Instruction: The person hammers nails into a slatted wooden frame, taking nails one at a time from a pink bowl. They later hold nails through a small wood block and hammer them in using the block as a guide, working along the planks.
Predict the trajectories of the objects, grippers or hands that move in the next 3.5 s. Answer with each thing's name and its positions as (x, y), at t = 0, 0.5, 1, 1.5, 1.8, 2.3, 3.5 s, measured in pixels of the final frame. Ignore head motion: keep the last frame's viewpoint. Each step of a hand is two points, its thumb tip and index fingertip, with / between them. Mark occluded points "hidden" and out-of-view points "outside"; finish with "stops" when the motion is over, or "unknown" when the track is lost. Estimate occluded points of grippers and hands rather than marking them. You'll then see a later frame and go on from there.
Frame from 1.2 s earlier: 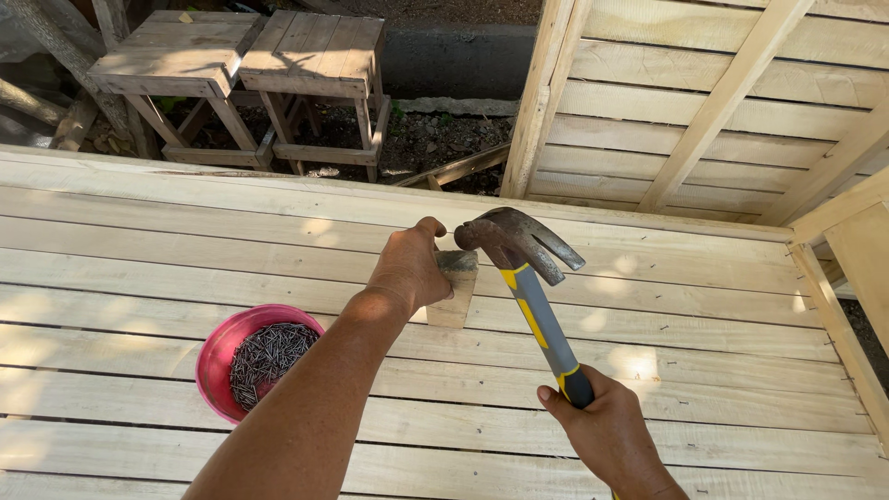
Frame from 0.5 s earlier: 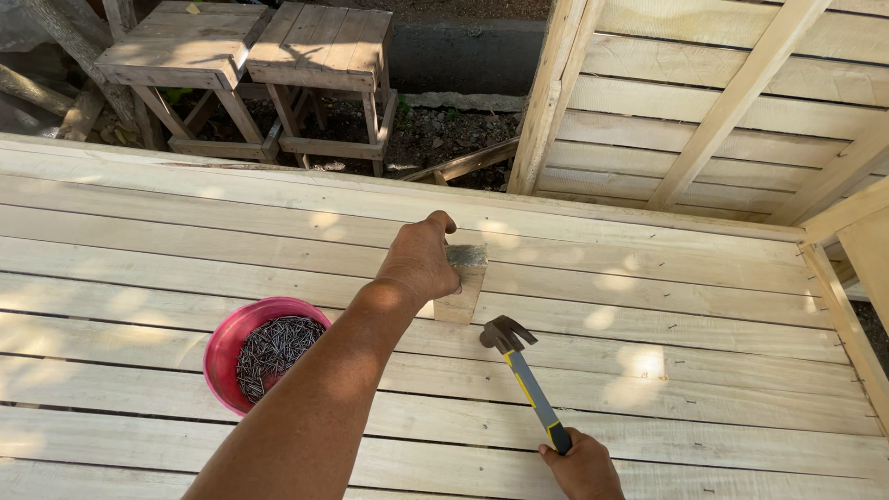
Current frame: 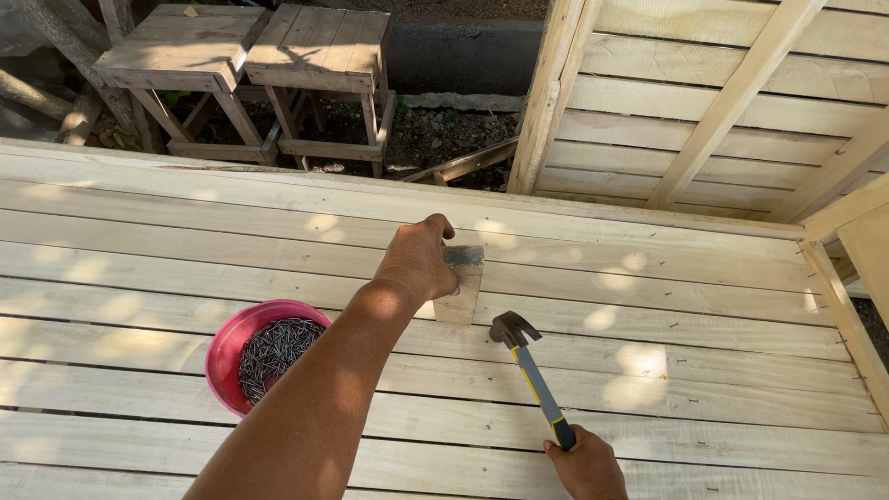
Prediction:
claw hammer with grey and yellow handle: (536, 382) (537, 367) (532, 393) (547, 410) (550, 410) (546, 391) (572, 342)
small wood block with grey end: (460, 285) (455, 283) (453, 289) (493, 290) (448, 307) (452, 312) (455, 314)
left hand: (455, 291)/(448, 238) (451, 289)/(446, 241) (449, 301)/(450, 259) (475, 284)/(492, 253) (446, 309)/(444, 267) (446, 314)/(448, 272) (446, 317)/(442, 256)
right hand: (547, 444)/(562, 441) (551, 430)/(564, 433) (551, 456)/(560, 450) (559, 470)/(566, 464) (564, 470)/(572, 468) (548, 461)/(560, 463) (557, 418)/(579, 442)

